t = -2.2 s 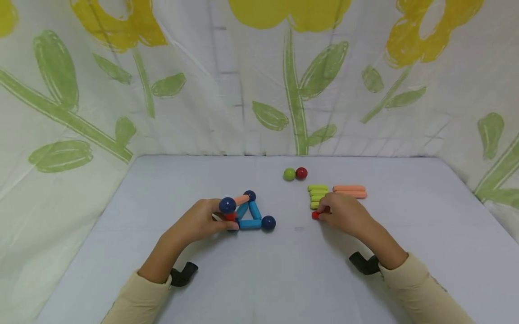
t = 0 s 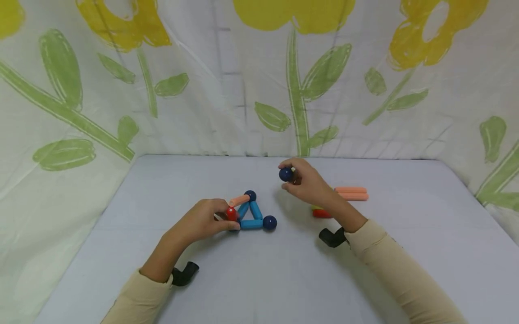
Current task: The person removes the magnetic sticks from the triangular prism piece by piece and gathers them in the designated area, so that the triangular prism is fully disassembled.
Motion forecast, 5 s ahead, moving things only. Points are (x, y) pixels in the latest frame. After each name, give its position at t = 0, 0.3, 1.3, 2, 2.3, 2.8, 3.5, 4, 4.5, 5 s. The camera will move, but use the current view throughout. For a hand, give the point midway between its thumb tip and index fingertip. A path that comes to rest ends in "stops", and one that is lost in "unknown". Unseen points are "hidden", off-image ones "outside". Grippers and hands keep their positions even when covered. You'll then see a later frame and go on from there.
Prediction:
navy blue ball: (286, 175) (311, 165) (315, 175) stops
long peach magnetic stick: (239, 201) (239, 201) (239, 201) (239, 200) (253, 191) (269, 189) (276, 199) (291, 214) (352, 204) (351, 204)
right hand: (278, 177) (306, 164) (308, 172) (238, 200) (242, 194) (264, 191) (274, 201) (291, 216) (351, 208) (351, 206)

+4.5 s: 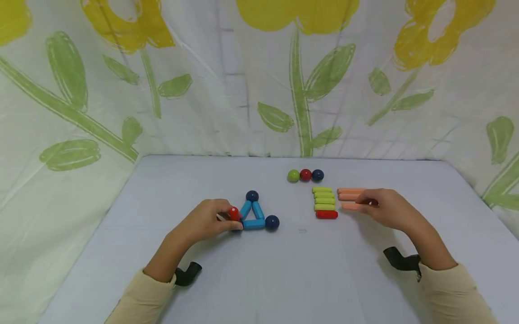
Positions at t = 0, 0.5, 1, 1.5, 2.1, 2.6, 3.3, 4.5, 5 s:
short red magnetic stick: (234, 214) (234, 214) (234, 214) (234, 214) (234, 214) (234, 214) (237, 222) (327, 226) (328, 221)
right hand: (354, 209) (355, 207) (354, 204) (327, 210) (324, 215) (284, 214) (234, 227) (330, 228) (331, 225)

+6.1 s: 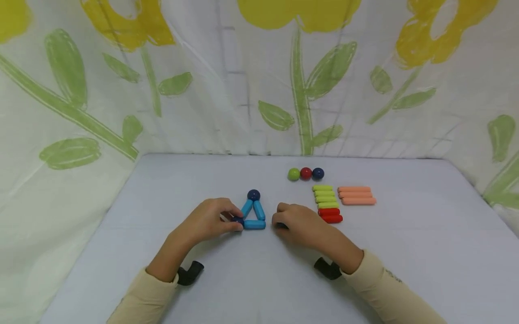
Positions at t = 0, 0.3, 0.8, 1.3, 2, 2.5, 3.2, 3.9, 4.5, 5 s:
navy blue ball: (280, 225) (286, 225) (297, 212) (330, 176) stops
short blue magnetic stick: (259, 211) (259, 211) (259, 211) (259, 211) (259, 211) (259, 211) (256, 206) (282, 226) (319, 239) (331, 230)
right hand: (271, 231) (277, 230) (290, 214) (322, 178) (326, 174) (321, 170) (257, 212) (282, 228) (321, 243) (331, 232)

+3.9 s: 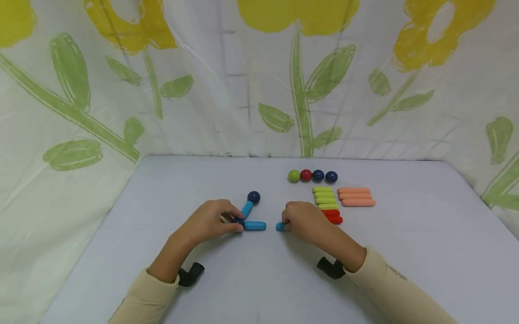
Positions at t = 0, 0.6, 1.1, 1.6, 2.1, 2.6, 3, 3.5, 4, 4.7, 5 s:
short blue magnetic stick: (282, 227) (318, 239) (330, 231) (333, 230) (338, 228) stops
navy blue ball: (254, 197) (254, 197) (256, 198) (270, 212) (271, 218) (281, 217) (287, 216) (318, 183) (349, 175) stops
short blue magnetic stick: (247, 210) (247, 210) (248, 210) (255, 218) (256, 222) stops
short blue magnetic stick: (255, 226) (255, 226) (254, 228) (246, 241) stops
right hand: (282, 228) (321, 244) (331, 233) (318, 228) (268, 220) (271, 224) (277, 221) (311, 185) (342, 175) (340, 173) (335, 166)

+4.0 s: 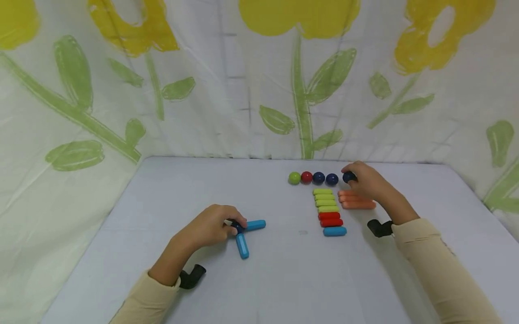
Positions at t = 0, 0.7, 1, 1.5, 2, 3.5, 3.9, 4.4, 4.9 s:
short blue magnetic stick: (256, 225) (257, 224) (257, 224) (256, 223) (265, 235) hidden (339, 237) stops
short blue magnetic stick: (242, 246) (243, 245) (244, 245) (244, 245) (244, 245) (257, 234) (258, 231) (257, 236) (276, 251)
right hand: (343, 177) (341, 175) (336, 168) (258, 218) (263, 237) (309, 238) (269, 234) (257, 235) (279, 254)

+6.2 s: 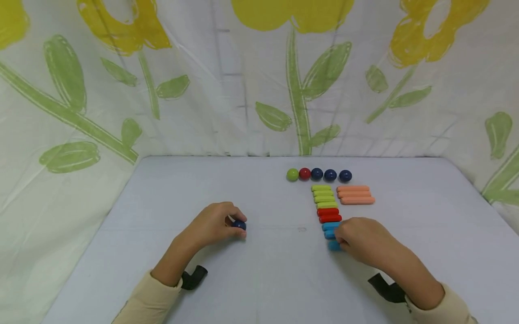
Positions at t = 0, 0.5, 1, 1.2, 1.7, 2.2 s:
navy blue ball: (239, 226) (239, 225) (285, 256) (305, 265) (326, 228) (362, 176)
right hand: (341, 246) (334, 247) (295, 261) (294, 269) (318, 234) (353, 177)

